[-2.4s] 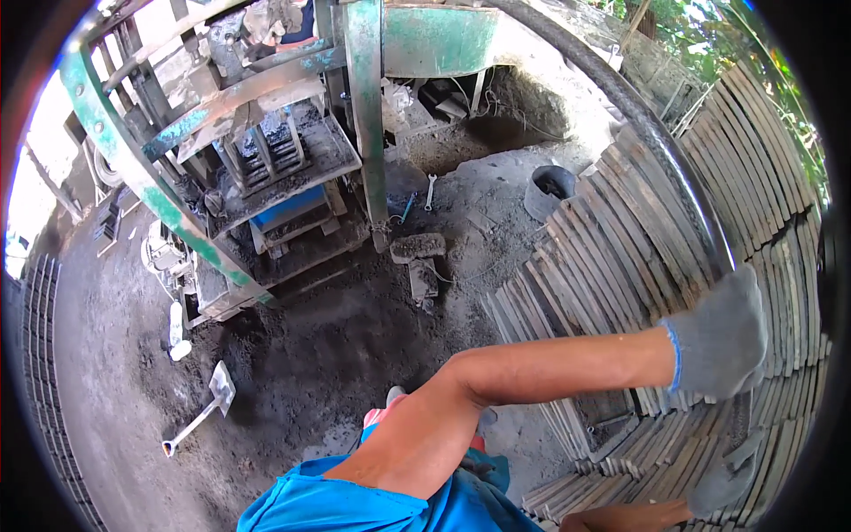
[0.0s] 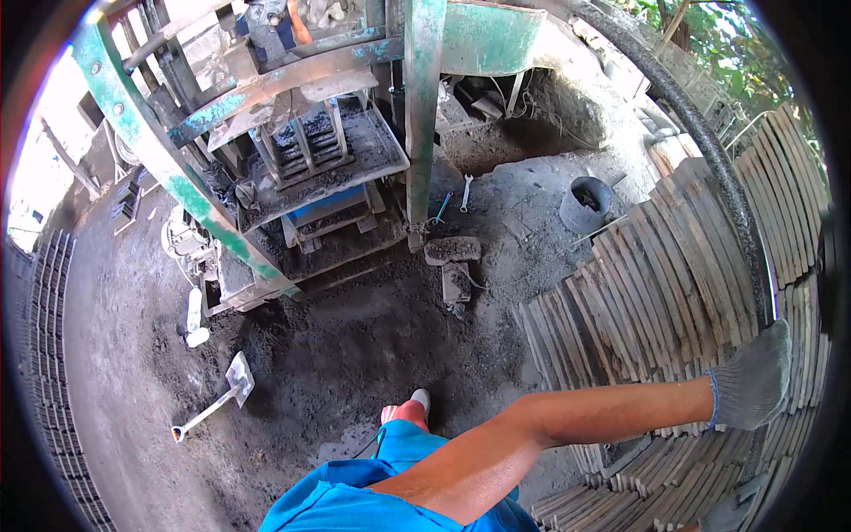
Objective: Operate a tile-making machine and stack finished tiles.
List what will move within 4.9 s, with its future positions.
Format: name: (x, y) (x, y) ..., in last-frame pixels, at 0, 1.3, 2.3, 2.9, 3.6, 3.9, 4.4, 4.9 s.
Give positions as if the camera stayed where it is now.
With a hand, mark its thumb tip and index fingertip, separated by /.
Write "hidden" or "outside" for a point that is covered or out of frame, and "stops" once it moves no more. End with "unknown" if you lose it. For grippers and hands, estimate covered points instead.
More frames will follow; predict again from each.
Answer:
long black metal lever bar: (718, 162) (731, 193) (734, 202) (734, 198) (727, 186) (725, 183) (723, 175) (717, 160)
left hand: (763, 406)/(772, 372) (765, 404)/(770, 373) (765, 403)/(771, 375) (768, 397)/(777, 370) (767, 403)/(773, 374) (767, 403)/(768, 376) (778, 381)/(770, 362) (783, 380)/(769, 366)
right hand: (761, 476)/(759, 485) (751, 493)/(759, 488) (749, 495)/(761, 485) (754, 493)/(761, 488) (752, 490)/(761, 485) (757, 482)/(754, 489) (763, 470)/(744, 484) (762, 464)/(764, 461)

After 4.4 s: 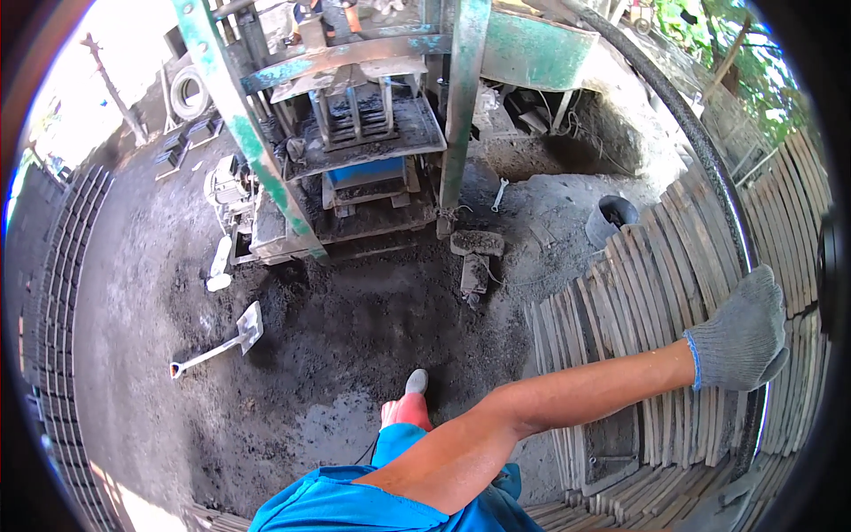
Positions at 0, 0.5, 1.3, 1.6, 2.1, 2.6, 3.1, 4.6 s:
right hand: (757, 471)/(733, 490) (755, 471)/(756, 473) (746, 472)/(758, 472) (748, 474)/(759, 474) (747, 472)/(755, 470) (744, 475)/(749, 471) (747, 470)/(756, 466) (741, 476)/(757, 472)

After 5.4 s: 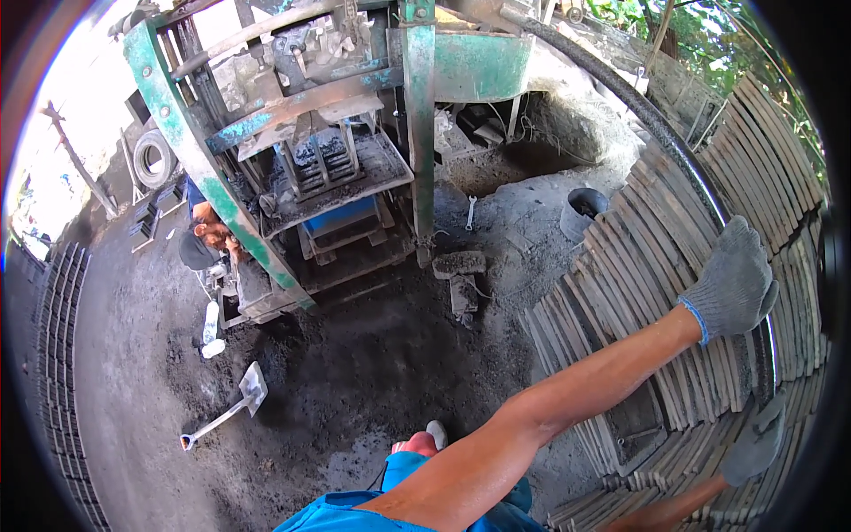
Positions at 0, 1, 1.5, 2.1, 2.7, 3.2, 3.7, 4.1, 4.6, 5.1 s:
left hand: (767, 290)/(750, 281) (765, 287)/(753, 275) stops

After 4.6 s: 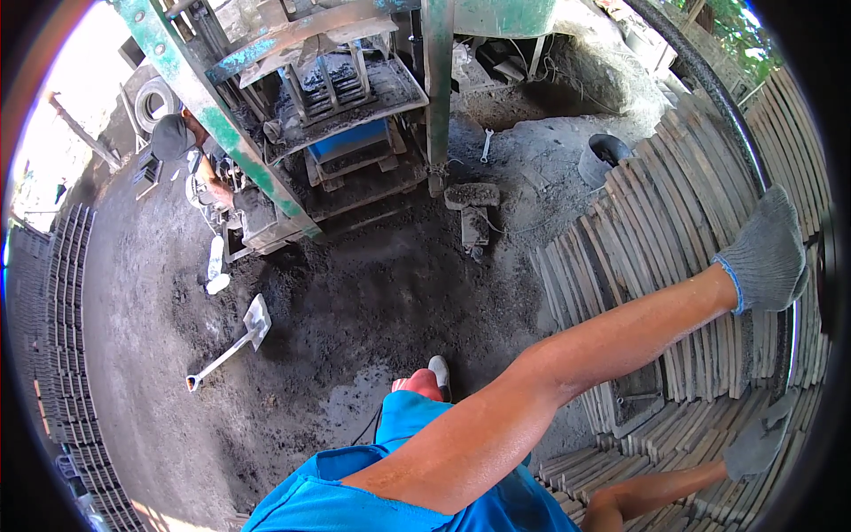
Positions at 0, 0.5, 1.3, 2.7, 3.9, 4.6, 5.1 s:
long black metal lever bar: (719, 101) (721, 101) (724, 103) (722, 102) (709, 85) (701, 81) (702, 79)

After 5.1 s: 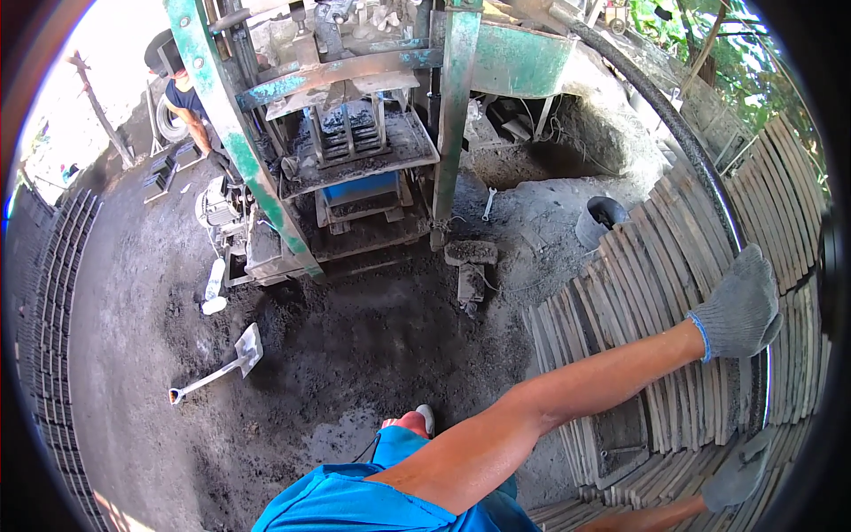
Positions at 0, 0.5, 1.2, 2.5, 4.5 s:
long black metal lever bar: (691, 146) (694, 151) (697, 154) (695, 153) (725, 163)
left hand: (769, 323)/(758, 311) (770, 320)/(757, 313) (770, 323)/(759, 312) (771, 319)/(759, 309) (789, 325)/(782, 305)

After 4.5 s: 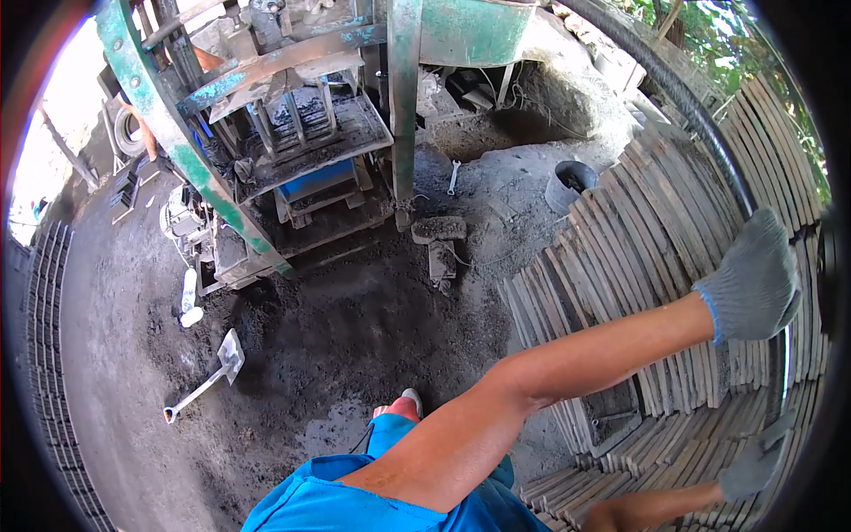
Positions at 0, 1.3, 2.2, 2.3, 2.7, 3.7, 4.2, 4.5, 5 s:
long black metal lever bar: (702, 122) (661, 79) (636, 79) (636, 78) (636, 78) (639, 93) stops
left hand: (781, 300)/(772, 278) (777, 294)/(760, 278) (743, 306)/(728, 296) (740, 304)/(725, 294) (745, 304)/(729, 290) (738, 307)/(724, 294) stops

